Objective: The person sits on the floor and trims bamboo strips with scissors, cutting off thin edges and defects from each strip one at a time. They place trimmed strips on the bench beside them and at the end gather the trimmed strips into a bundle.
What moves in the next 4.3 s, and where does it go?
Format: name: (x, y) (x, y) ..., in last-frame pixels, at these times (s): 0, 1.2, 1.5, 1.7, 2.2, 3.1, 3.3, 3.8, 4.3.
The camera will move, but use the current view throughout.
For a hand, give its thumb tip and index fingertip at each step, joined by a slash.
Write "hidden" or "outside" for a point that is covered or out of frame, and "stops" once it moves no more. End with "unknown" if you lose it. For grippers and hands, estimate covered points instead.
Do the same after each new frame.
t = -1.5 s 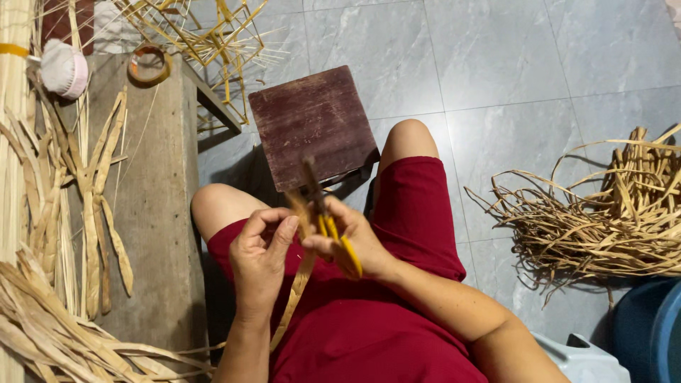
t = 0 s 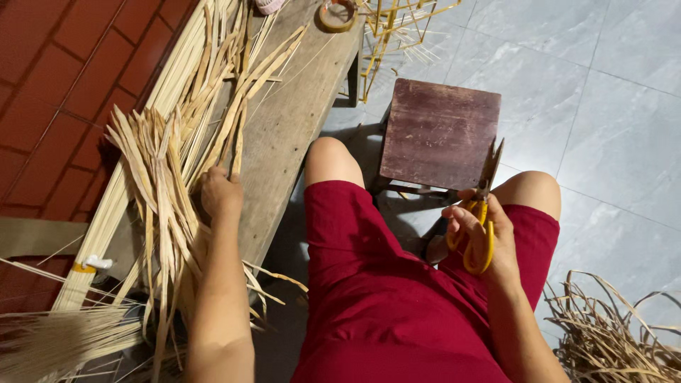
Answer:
yellow-handled scissors: (482, 200) (487, 204) (519, 209) (520, 202) (529, 183) (518, 170) (512, 172) (514, 173) (508, 173)
long tan strip with bent tail: (242, 112) (306, 178) (476, 209) (461, 247) (454, 242) (448, 228) (450, 231) (451, 232) (417, 255)
left hand: (235, 171)/(223, 169) (271, 216)/(261, 202) (463, 209)/(472, 197) (492, 201)/(495, 182) (470, 200)/(467, 198) (465, 178)/(462, 174) (467, 183)/(463, 182) (470, 192)/(461, 187) (462, 188)/(454, 186)
right hand: (458, 207)/(460, 194) (454, 218)/(462, 199) (467, 226)/(495, 190) (474, 219)/(495, 185) (491, 199)/(496, 177) (474, 180)/(499, 159) (471, 185)/(493, 163) (473, 186)/(492, 163) (467, 185)/(488, 165)

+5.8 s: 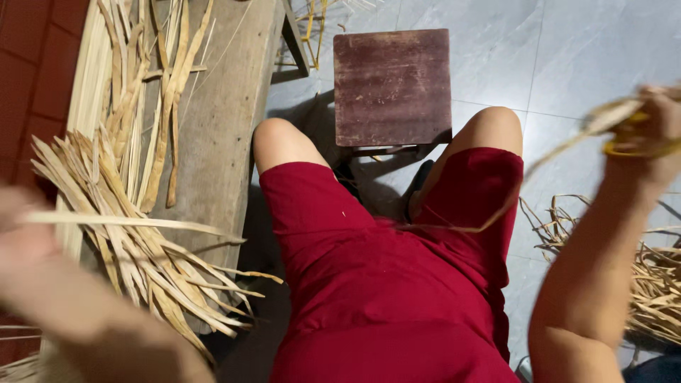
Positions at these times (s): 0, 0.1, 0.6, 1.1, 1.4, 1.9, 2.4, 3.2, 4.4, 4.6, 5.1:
yellow-handled scissors: (649, 122) (643, 85) (469, 100) (439, 142) (397, 168) (396, 171) (408, 162) (394, 175) (392, 178) (394, 178) (419, 162)
long tan strip with bent tail: (122, 221) (175, 203) (352, 215) (340, 225) (343, 227) (348, 233) (345, 234) (345, 221) (344, 226) (345, 225) (249, 207)
pale split strip: (521, 181) (488, 187) (397, 211) (363, 206) (364, 207) (375, 215) (370, 212) (371, 211) (374, 218) (375, 218) (281, 223)
left hand: outside (104, 144)/(109, 138) (407, 170)/(408, 165) (369, 161)/(370, 170) (366, 161)/(366, 166) (377, 169)/(379, 170) (374, 169)/(377, 168) (362, 157)/(362, 156) (368, 166)/(364, 168) (370, 169)/(368, 171) (211, 154)/(219, 155)
right hand: (638, 98)/(665, 83) (591, 96)/(619, 75) (416, 125)/(438, 88) (405, 159)/(414, 122) (373, 193)/(376, 150) (380, 191)/(378, 160) (379, 182)/(387, 157) (370, 192)/(373, 158) (372, 193)/(373, 168) (375, 190)/(377, 176) (405, 167)/(397, 155)

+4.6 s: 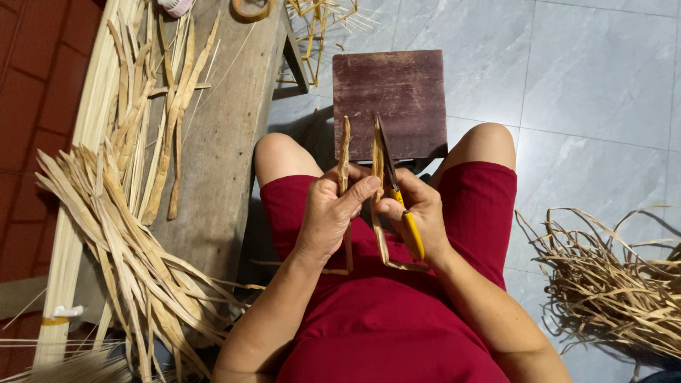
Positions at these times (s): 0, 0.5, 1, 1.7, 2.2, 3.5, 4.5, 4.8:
yellow-handled scissors: (395, 190) (419, 175) (412, 162) (363, 157) (397, 120) (368, 177) (371, 180) (377, 165)
long tan strip with bent tail: (348, 236) (256, 218) (232, 174) (191, 98) (317, 230) (340, 213) stops
pale split strip: (378, 229) (286, 234) hidden hidden hidden hidden hidden hidden
left hand: (372, 182)/(370, 184) (220, 167)/(228, 168) unknown
right hand: (378, 202)/(378, 188) (406, 180)/(398, 168) (413, 169)/(397, 167) (350, 189)/(360, 138) (368, 154)/(385, 109) (347, 201)/(357, 156) (357, 199)/(359, 171) (360, 191)/(362, 166)

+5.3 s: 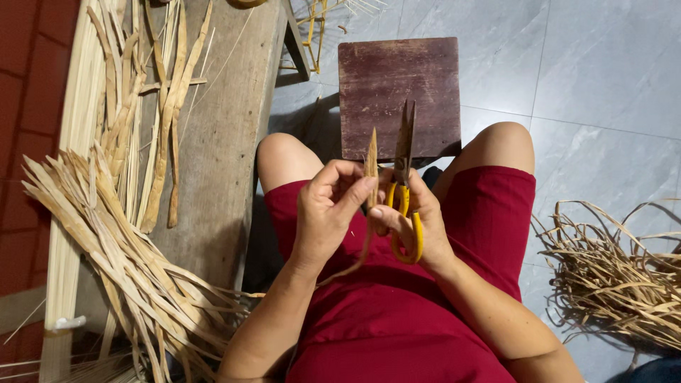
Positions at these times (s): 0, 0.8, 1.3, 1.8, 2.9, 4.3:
yellow-handled scissors: (401, 183) (391, 203) (407, 184) (448, 146) (436, 157) (432, 212)
long tan strip with bent tail: (368, 239) (362, 235) (362, 230) (247, 283) hidden hidden
wide tan strip: (164, 132) (164, 132) (164, 132) (164, 132) (163, 131) (354, 200)
left hand: (371, 179)/(370, 176) (364, 179)/(370, 174) (372, 178)/(373, 174) (253, 199)/(264, 195) (167, 199)/(145, 208) (361, 245)/(343, 158)
right hand: (373, 211)/(379, 181) (376, 226)/(371, 196) (377, 207)/(387, 181) (426, 162)/(428, 145) (417, 170)/(419, 155) (384, 235)/(401, 195)

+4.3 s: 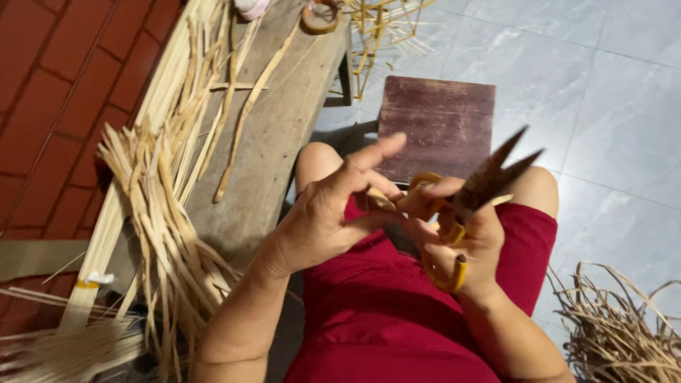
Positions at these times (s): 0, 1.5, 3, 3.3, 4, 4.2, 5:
yellow-handled scissors: (460, 209) (461, 170) outside outside (551, 143) (525, 151) (434, 208)
wide tan strip: (385, 202) (402, 212) hidden (195, 246) (422, 198) (380, 259) (379, 244)
wide pale split strip: hidden hidden (552, 207) (518, 217) (429, 242) (413, 248) (412, 219)
left hand: (394, 226)/(397, 143) (404, 187)/(398, 175) unknown
right hand: (413, 224)/(435, 189) (415, 187)/(437, 160) (678, 186)/outside (648, 171)/(673, 154) (496, 155)/(524, 128) (475, 168)/(495, 142) (404, 230)/(421, 179)

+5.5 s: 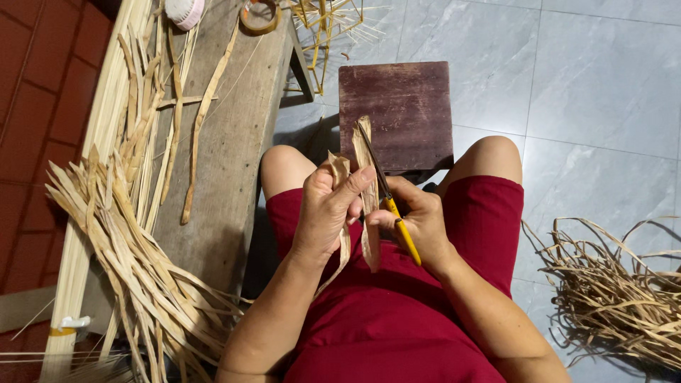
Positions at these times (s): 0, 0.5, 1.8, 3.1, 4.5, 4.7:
yellow-handled scissors: (388, 199) (401, 187) (388, 204) (429, 166) (421, 156) (411, 157)
wide tan strip: (345, 243) (345, 246) (329, 244) (63, 322) (367, 193) (339, 233)
wide pale split strip: (370, 213) (367, 209) (364, 204) outside hidden hidden
left hand: (366, 170)/(359, 176) (374, 175)/(371, 174) (362, 177)/(364, 172) outside (363, 198)/(356, 188) (348, 186)/(347, 186)
right hand: (370, 218)/(372, 186) (371, 207)/(379, 181) (374, 221)/(372, 201) (414, 177)/(413, 168) (382, 175)/(399, 152) (376, 187)/(388, 154)

